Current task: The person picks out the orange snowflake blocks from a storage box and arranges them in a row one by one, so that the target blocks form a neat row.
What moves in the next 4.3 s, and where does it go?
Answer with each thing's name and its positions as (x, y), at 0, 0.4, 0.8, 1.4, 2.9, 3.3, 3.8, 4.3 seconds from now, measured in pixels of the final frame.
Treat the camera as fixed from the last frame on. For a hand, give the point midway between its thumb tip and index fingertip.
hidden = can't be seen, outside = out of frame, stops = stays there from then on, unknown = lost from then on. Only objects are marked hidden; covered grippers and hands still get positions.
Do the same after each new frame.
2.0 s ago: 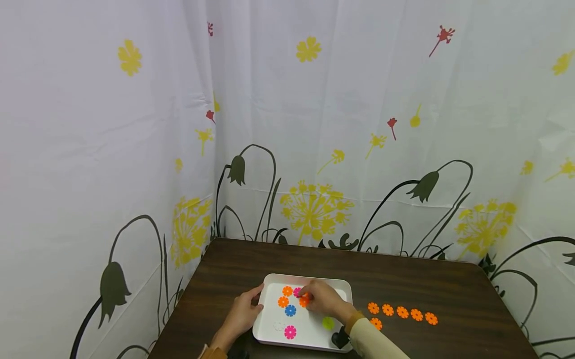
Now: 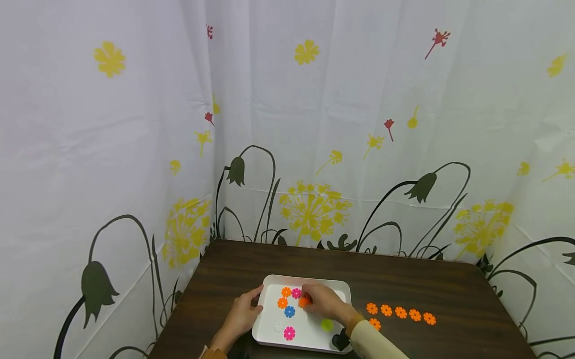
orange snowflake block: (305, 301) (307, 293) (309, 292) (328, 294) (377, 307) (382, 310) (387, 317) (389, 324)
right hand: (291, 301) (293, 293) (296, 290) (312, 292) (362, 303) (365, 306) (368, 315) (370, 320)

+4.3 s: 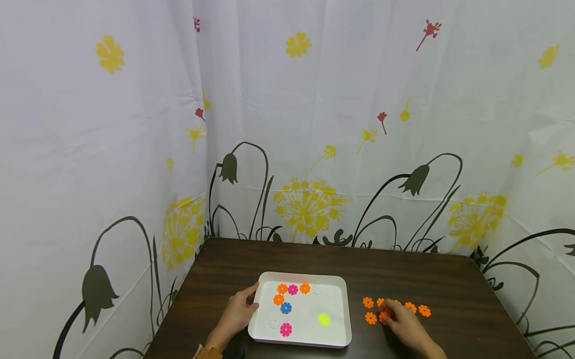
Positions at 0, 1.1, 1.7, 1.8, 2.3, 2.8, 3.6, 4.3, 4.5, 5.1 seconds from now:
right hand: (366, 314) (368, 315) (362, 300) (358, 295) (341, 283) (327, 281) (315, 282) (307, 281) (305, 280) (301, 284)

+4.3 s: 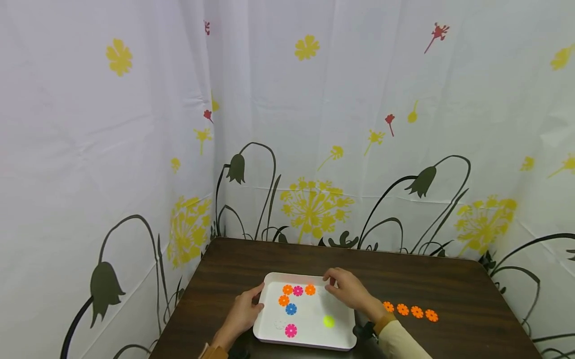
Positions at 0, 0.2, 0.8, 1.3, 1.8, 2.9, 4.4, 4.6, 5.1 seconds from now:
right hand: (313, 282) (310, 281) (306, 286) (304, 285) (299, 286) (298, 289) (299, 295) stops

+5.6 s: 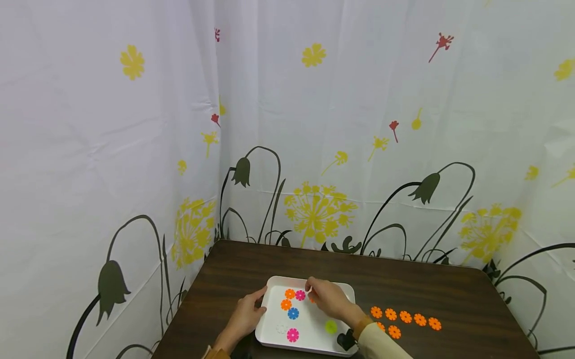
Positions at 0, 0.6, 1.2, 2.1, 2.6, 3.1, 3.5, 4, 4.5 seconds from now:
orange snowflake block: (314, 295) (323, 292) (332, 294) (352, 292) (362, 294) (377, 298) (385, 301) (394, 305) (402, 309)
right hand: (297, 292) (307, 287) (316, 288) (335, 284) (347, 285) (360, 288) (368, 291) (377, 294) (385, 299)

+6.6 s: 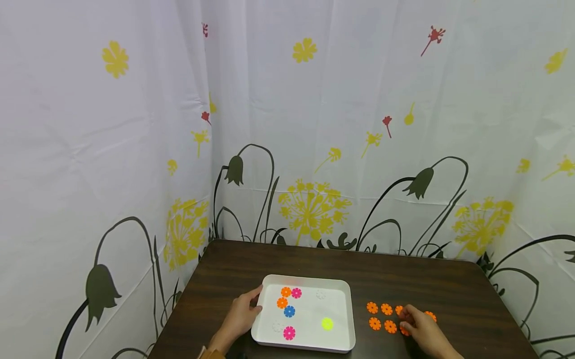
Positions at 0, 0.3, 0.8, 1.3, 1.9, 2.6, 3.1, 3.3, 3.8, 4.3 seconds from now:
right hand: (385, 318) (384, 319) (384, 320) (387, 312) (367, 291) (338, 285) (322, 281) (317, 279) (304, 279) (293, 281)

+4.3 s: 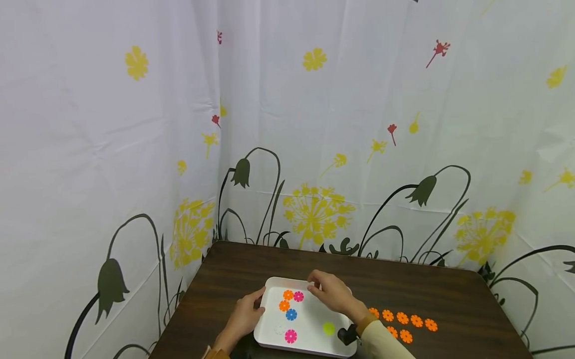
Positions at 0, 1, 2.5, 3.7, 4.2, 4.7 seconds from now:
orange snowflake block: (288, 295) (288, 295) (289, 294) (292, 297) (294, 294) (304, 282)
right hand: (296, 284) (282, 287) (275, 295) (281, 295) (283, 294) (289, 281)

